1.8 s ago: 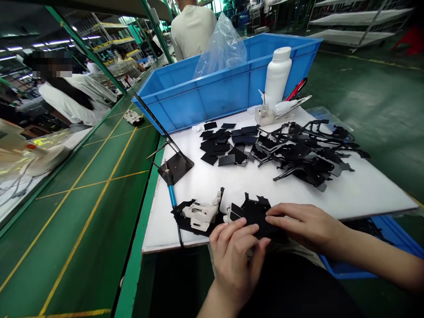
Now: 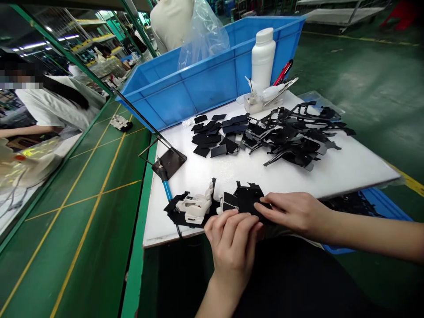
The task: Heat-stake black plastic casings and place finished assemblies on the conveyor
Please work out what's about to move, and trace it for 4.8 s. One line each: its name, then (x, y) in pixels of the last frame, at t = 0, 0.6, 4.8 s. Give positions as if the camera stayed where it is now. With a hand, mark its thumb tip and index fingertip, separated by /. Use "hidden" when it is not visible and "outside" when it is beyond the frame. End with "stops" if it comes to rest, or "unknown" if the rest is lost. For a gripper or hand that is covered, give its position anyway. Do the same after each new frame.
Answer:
black model car chassis with white seats: (217, 207) (220, 198) hidden
left hand: (253, 224)/(257, 222) (256, 209)/(257, 196) (136, 273)/(133, 258)
right hand: (271, 213)/(257, 210) (294, 196)/(277, 182) (229, 225)/(219, 219)

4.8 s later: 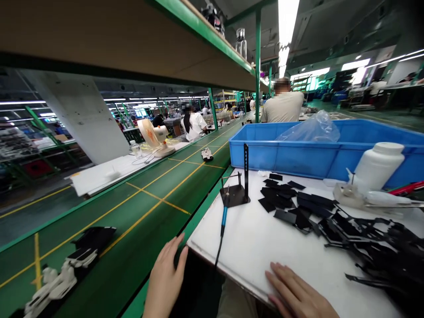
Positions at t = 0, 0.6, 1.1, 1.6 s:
left hand: (185, 252)/(184, 239) (204, 237)/(200, 226) (200, 234)/(198, 228) (202, 233)/(199, 225)
right hand: (279, 294)/(267, 276) (290, 299)/(262, 276) (280, 309)/(262, 278) (280, 288)/(264, 274)

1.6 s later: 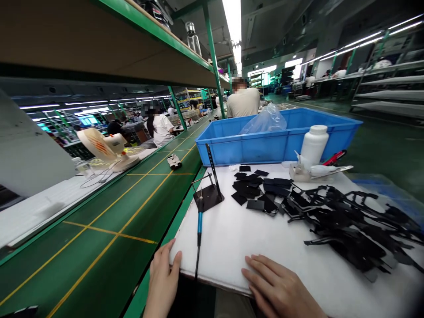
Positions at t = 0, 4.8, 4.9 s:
black model car chassis with white seats: (174, 162) (106, 269) (105, 306)
left hand: (178, 250)/(175, 242) (59, 262)/(76, 253) (43, 294)/(69, 274)

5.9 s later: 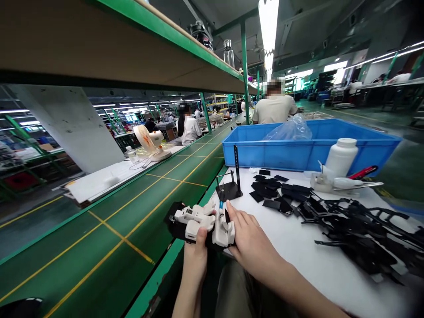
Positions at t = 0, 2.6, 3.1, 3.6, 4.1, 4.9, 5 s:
black model car chassis with white seats: (202, 225) (196, 225) (210, 227) (208, 235) (244, 243) (248, 240) (248, 240)
long black plastic side frame: hidden (370, 178) (313, 229) (305, 239) (303, 240) (286, 239) (287, 239)
left hand: (200, 226)/(199, 209) (188, 212)/(190, 204) (199, 210)/(206, 205) (195, 216)/(206, 212) (222, 209)/(241, 210) (228, 214)/(240, 212) (227, 215)/(238, 212)
right hand: (236, 241)/(226, 204) (397, 178)/(404, 174) (319, 238)/(317, 231) (320, 247)/(322, 252) (326, 267)/(321, 256) (300, 256)/(293, 248) (301, 255)/(294, 247)

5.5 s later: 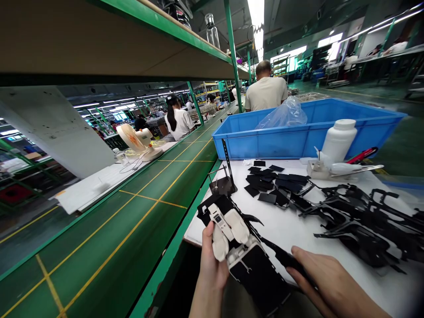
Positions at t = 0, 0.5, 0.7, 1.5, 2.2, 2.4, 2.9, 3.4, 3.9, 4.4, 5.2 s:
black model car chassis with white seats: (240, 247) (234, 246) (236, 241) (253, 248) (249, 253) (246, 253) (245, 260) (247, 259) (251, 253) (251, 253) (241, 260)
long black plastic side frame: (278, 252) (269, 253) (267, 249) (276, 251) (271, 252) (270, 253) (273, 264) (274, 263) (276, 255) (274, 256) (265, 266)
left hand: (216, 221)/(225, 216) (203, 219)/(230, 213) (208, 212)/(232, 206) (224, 218)/(247, 212) (219, 213)/(248, 212) (216, 213)/(248, 214) (215, 214)/(253, 219) (216, 216)/(249, 216) (223, 218)/(246, 214) (224, 215)/(247, 215) (216, 212)/(252, 217)
right hand: (302, 272)/(297, 278) (282, 265)/(279, 269) (275, 267)/(273, 261) (255, 206)/(248, 201) (248, 205)/(243, 202) (248, 205)/(243, 202) (251, 206)/(246, 203) (250, 208)/(247, 204) (253, 207)/(244, 201) (254, 209)/(246, 203) (251, 213)/(245, 207)

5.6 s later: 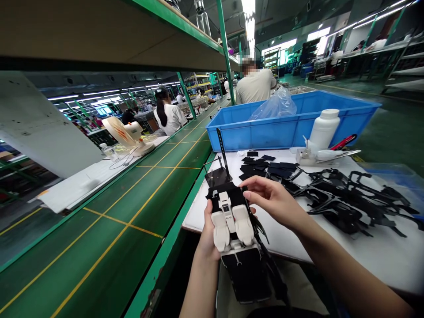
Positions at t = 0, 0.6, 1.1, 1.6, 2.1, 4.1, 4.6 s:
black model car chassis with white seats: (237, 238) (233, 239) (237, 238) (236, 239) (238, 238) (191, 229) (165, 211)
long black plastic side frame: (262, 237) (256, 239) (259, 236) (260, 238) (260, 238) (218, 230) hidden
left hand: (214, 199)/(244, 201) (209, 198)/(243, 200) (211, 198)/(242, 198) (214, 197)/(241, 196) (213, 195)/(244, 197) (173, 198)/(196, 195) (162, 201)/(164, 204)
right hand: (243, 193)/(240, 190) (241, 199)/(236, 189) (244, 194)/(241, 195) (243, 197)/(237, 187) (246, 191)/(241, 188) (219, 227)/(221, 231) (214, 192)/(206, 193)

